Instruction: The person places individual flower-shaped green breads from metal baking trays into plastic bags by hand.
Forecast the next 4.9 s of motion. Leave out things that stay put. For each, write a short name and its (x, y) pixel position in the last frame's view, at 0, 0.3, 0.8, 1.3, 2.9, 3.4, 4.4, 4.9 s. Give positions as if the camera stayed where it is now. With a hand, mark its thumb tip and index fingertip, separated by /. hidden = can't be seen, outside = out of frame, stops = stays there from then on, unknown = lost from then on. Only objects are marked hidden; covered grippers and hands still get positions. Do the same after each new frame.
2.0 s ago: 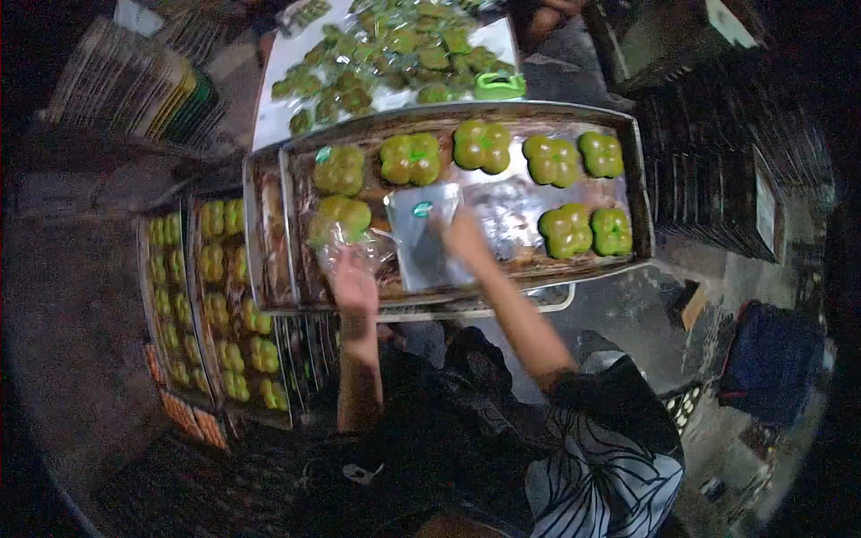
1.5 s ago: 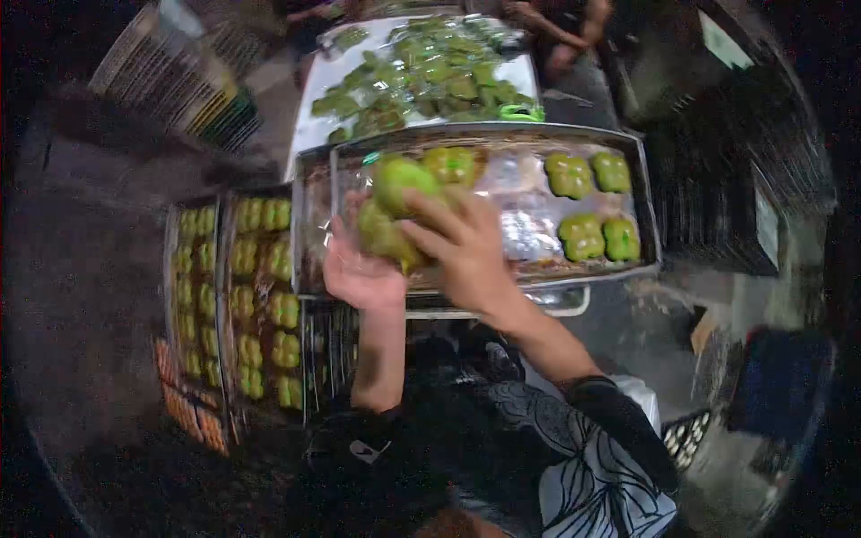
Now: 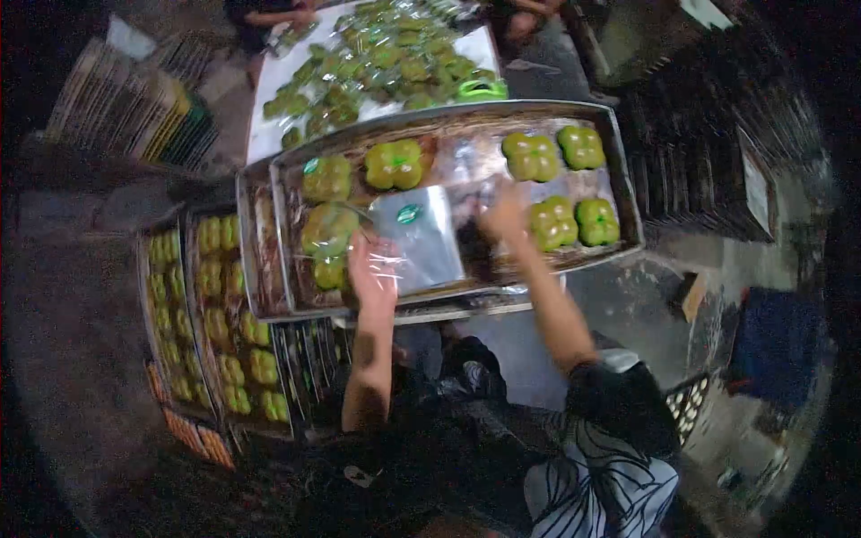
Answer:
green flower-shaped bread: (530, 156) (412, 193) (347, 250) hidden hidden hidden hidden hidden
green flower-shaped bread: (394, 164) (394, 164) (394, 164) (394, 164) (365, 177) hidden hidden hidden
green flower-shaped bread: (552, 222) (552, 222) (552, 222) (552, 222) (552, 222) (552, 222) (382, 254) (336, 239)
clear plastic bag: (352, 242) (314, 246) (334, 250) hidden hidden hidden hidden hidden
clear plastic bag: hidden hidden hidden (409, 285) (376, 189) hidden hidden hidden
clear plastic bag: hidden hidden hidden hidden hidden (418, 277) (325, 225) (315, 221)
left hand: (357, 241)/(361, 228) (303, 252)/(305, 228) (361, 263)/(383, 250) (405, 308)/(402, 303) (407, 289)/(400, 273) (414, 290)/(415, 286) (333, 243)/(344, 210) (322, 256)/(344, 227)
right hand: (462, 202)/(483, 179) (422, 223)/(412, 201) (387, 270)/(397, 236) (418, 315)/(427, 302) (372, 175)/(380, 161) (431, 298)/(434, 288) (385, 284)/(391, 258) (347, 279)/(353, 242)

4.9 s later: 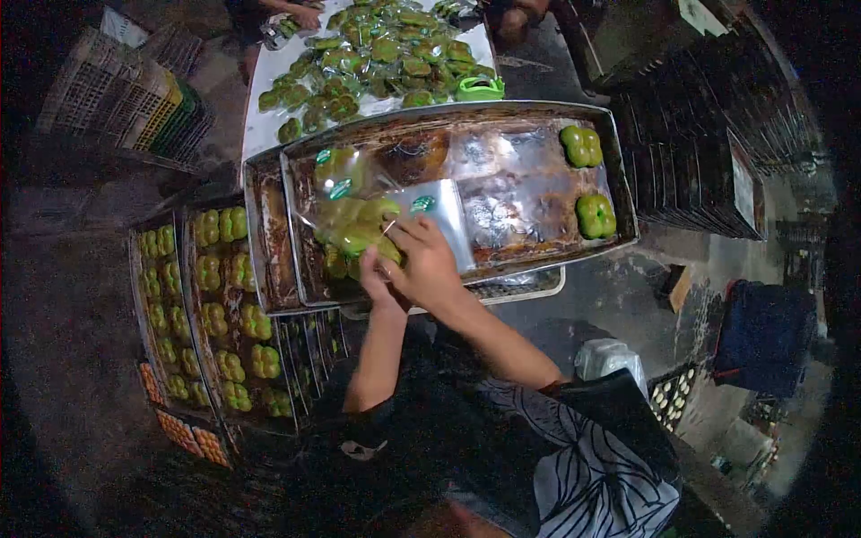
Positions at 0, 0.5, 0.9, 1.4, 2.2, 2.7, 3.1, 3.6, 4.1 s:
green flower-shaped bread: (595, 215) (595, 215) (595, 215) (592, 202) (413, 218) hidden hidden hidden hidden
green flower-shaped bread: (581, 145) (581, 145) (581, 145) (581, 145) (581, 145) (581, 145) (581, 145) (458, 197) (411, 245)
clear plastic bag: hidden (409, 250) (449, 240) (400, 226) (413, 218) hidden hidden hidden hidden
clear plastic bag: hidden hidden hidden hidden hidden (427, 264) (428, 191) (394, 199) (386, 246)
left hand: (359, 244)/(376, 217) (410, 299)/(407, 291) (486, 288)/(490, 279) (396, 225)/(398, 209) (416, 272)/(411, 258) (433, 287)/(432, 281) (435, 195)/(440, 185) (398, 221)/(391, 188) (406, 263)/(414, 233)
right hand: (387, 267)/(394, 231) (399, 217)/(406, 189) (492, 241)/(480, 241) (572, 208)/(585, 199) (416, 188)/(424, 171) (442, 283)/(445, 278) (519, 193)/(516, 180) (476, 234)/(478, 199) (428, 271)/(470, 206)

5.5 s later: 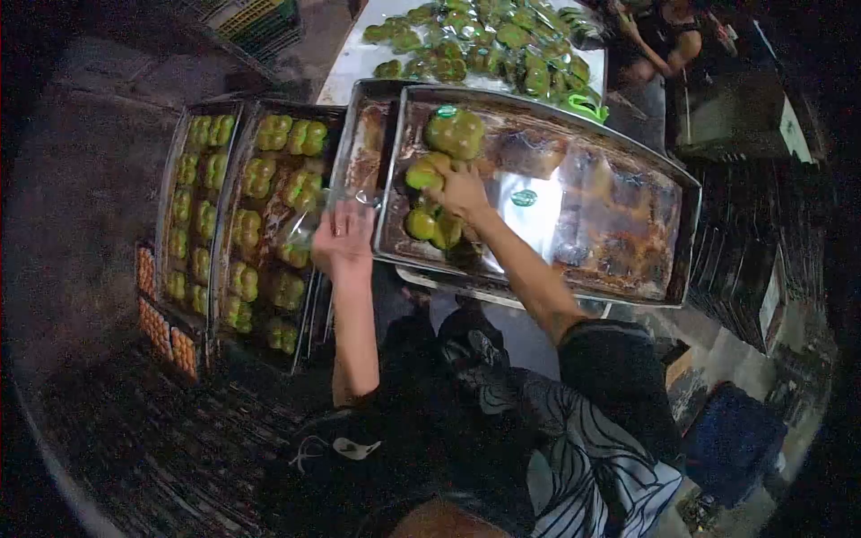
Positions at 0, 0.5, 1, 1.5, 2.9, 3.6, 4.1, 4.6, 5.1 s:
green flower-shaped bread: (430, 175) (431, 203) hidden hidden hidden hidden hidden hidden hidden
clear plastic bag: (327, 226) (427, 193) hidden hidden hidden hidden hidden hidden hidden
clear plastic bag: (449, 124) (449, 124) (449, 124) (449, 124) (448, 142) (543, 217) (525, 214) (456, 185) (317, 160)
left hand: (321, 220)/(327, 206) (416, 222)/(429, 194) (492, 284)/(495, 268) (512, 285)/(507, 267) (460, 183)/(459, 170) (525, 257)/(532, 236) (496, 207)/(496, 194) (498, 214)/(498, 201) (307, 166)/(315, 155)
right hand: (428, 196)/(436, 169) (447, 246)/(465, 206) (541, 156)/(552, 147) (530, 239)/(513, 228) (512, 157)/(527, 130) (538, 251)/(528, 256) (517, 247)/(527, 251) (496, 217)/(494, 210) (443, 145)/(440, 114)

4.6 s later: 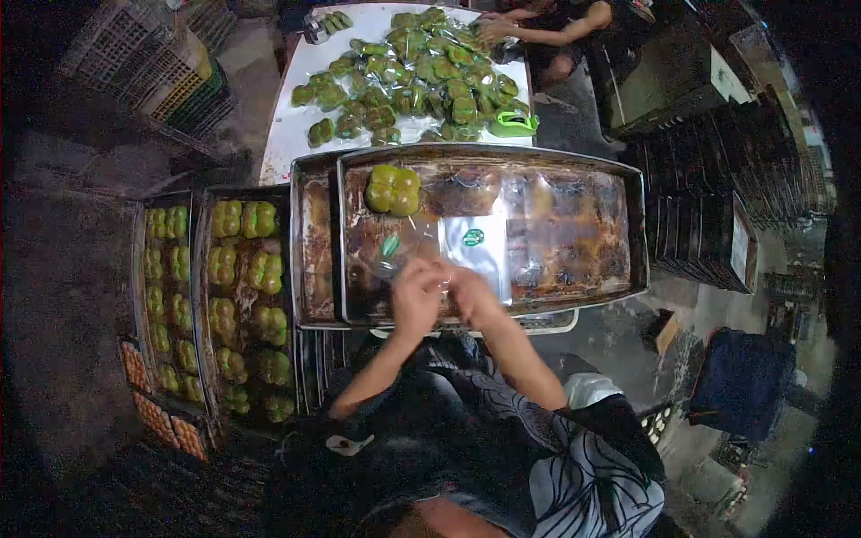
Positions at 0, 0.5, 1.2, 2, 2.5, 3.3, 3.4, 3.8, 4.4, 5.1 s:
green flower-shaped bread: (393, 190) (386, 189) (350, 242) hidden hidden hidden hidden hidden hidden hidden
green flower-shaped bread: (273, 369) (273, 369) (273, 369) (273, 369) (273, 369) (374, 359) (394, 343) (413, 289) (421, 281) (421, 281)
green flower-shaped bread: (272, 325) (272, 325) (272, 325) (272, 325) (272, 325) (411, 297) (451, 294) (482, 292) (493, 265) (400, 214)
green flower-shaped bread: (222, 316) (222, 316) (222, 316) (222, 316) (222, 316) (341, 246) (390, 213) (480, 202) (477, 182) (477, 182)
green flower-shaped bread: (266, 272) (266, 272) (266, 272) (266, 272) (266, 272) (453, 225) (513, 238) (546, 287) (546, 274) (546, 262)
green flower-shaped bread: (222, 265) (222, 265) (222, 265) (222, 265) (222, 265) (385, 183) (459, 168) (545, 214) (542, 186) (542, 186)
dark metal baking tray: (246, 309) (246, 309) (246, 309) (246, 309) (313, 301) (380, 262) (419, 248) (469, 236) (464, 226) (464, 226)
stack of clear plastic bags: (475, 258) (475, 258) (475, 258) (490, 258) (346, 392) (347, 421) (348, 398) (357, 305) (555, 292) (487, 261)
clear plastic bag: (401, 256) (268, 251) (340, 235) hidden hidden hidden hidden hidden hidden hidden
left hand: (443, 275)/(441, 263) (266, 264)/(270, 249) (351, 246)/(370, 235) (409, 365)/(402, 350) (358, 409)/(356, 405) (337, 399)/(338, 393) (342, 381)/(343, 373) (326, 332)/(320, 319) (497, 270)/(480, 265) (491, 334)/(485, 325)
right hand: (443, 275)/(441, 266) (384, 208)/(374, 179) (382, 268)/(404, 233) (494, 259)/(500, 257) (359, 304)/(370, 301) (460, 317)/(460, 315) (500, 331)/(498, 327) (508, 324)/(509, 331) (570, 299)/(568, 297) (517, 343)/(520, 328)

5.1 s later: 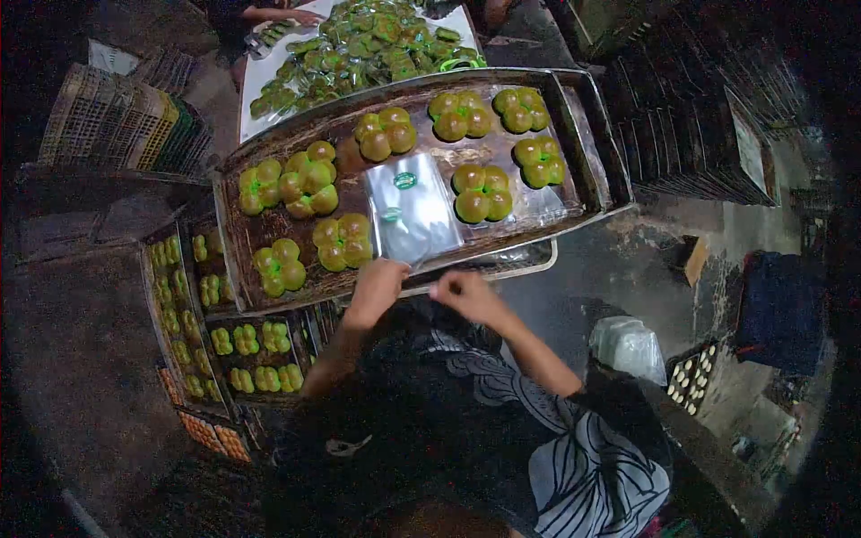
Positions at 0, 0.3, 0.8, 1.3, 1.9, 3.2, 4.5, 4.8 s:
green flower-shaped bread: (343, 241) (343, 241) (333, 244) (291, 267) hidden hidden hidden hidden
green flower-shaped bread: (385, 133) (385, 133) (385, 133) (385, 133) (385, 133) (288, 260) hidden hidden
green flower-shaped bread: (482, 192) (482, 192) (482, 192) (482, 192) (482, 192) (482, 192) (481, 192) (379, 213)
clear plastic bag: (400, 235) (408, 275) (262, 286) (253, 268) hidden hidden hidden hidden
clear plastic bag: hidden hidden hidden hidden hidden hidden (354, 219) (317, 215)
left hand: (413, 280)/(407, 272) (418, 269)/(416, 263) (263, 288)/(264, 276) (253, 286)/(259, 248) (391, 277)/(388, 272) (234, 279)/(245, 236) (365, 226)/(367, 210) (331, 232)/(318, 213)
right hand: (436, 284)/(440, 267) (433, 281)/(433, 269) (335, 273)/(325, 234) (291, 307)/(283, 276) (360, 225)/(368, 216) (286, 301)/(273, 269) (463, 237)/(460, 200) (397, 238)/(394, 211)

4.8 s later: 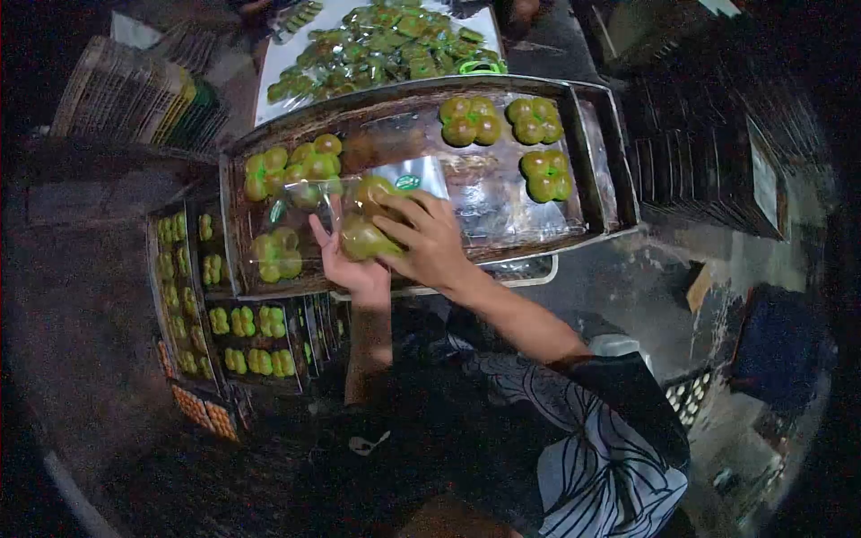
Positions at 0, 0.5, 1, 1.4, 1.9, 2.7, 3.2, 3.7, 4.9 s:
green flower-shaped bread: (313, 165) (313, 165) (313, 165) (313, 165) (306, 174) (329, 212) hidden hidden hidden
green flower-shaped bread: (373, 218) (350, 240) (371, 141) hidden hidden hidden hidden hidden hidden
green flower-shaped bread: (470, 120) (470, 120) (470, 120) (470, 120) (470, 120) (470, 120) (470, 120) (470, 120) (399, 76)
clear plastic bag: (312, 215) (304, 195) (372, 159) hidden hidden hidden hidden hidden hidden
clear plastic bag: hidden hidden hidden (381, 244) (236, 255) (308, 215) hidden hidden hidden
clear plastic bag: hidden hidden hidden hidden hidden hidden (383, 247) (356, 190) (386, 76)
left hand: (323, 234)/(314, 212) (300, 234)/(320, 192) (407, 276)/(400, 246) (393, 271)/(391, 261) (230, 260)/(232, 247) (308, 224)/(332, 212) (375, 273)/(378, 269) (357, 215)/(364, 192) (407, 271)/(398, 240)
right hand: (385, 247)/(383, 222) (353, 276)/(361, 255) (378, 119)/(389, 99) (392, 268)/(400, 249) (303, 217)/(285, 194) (345, 220)/(351, 191) (393, 293)/(399, 294) (399, 201)/(364, 206) (342, 114)/(356, 88)

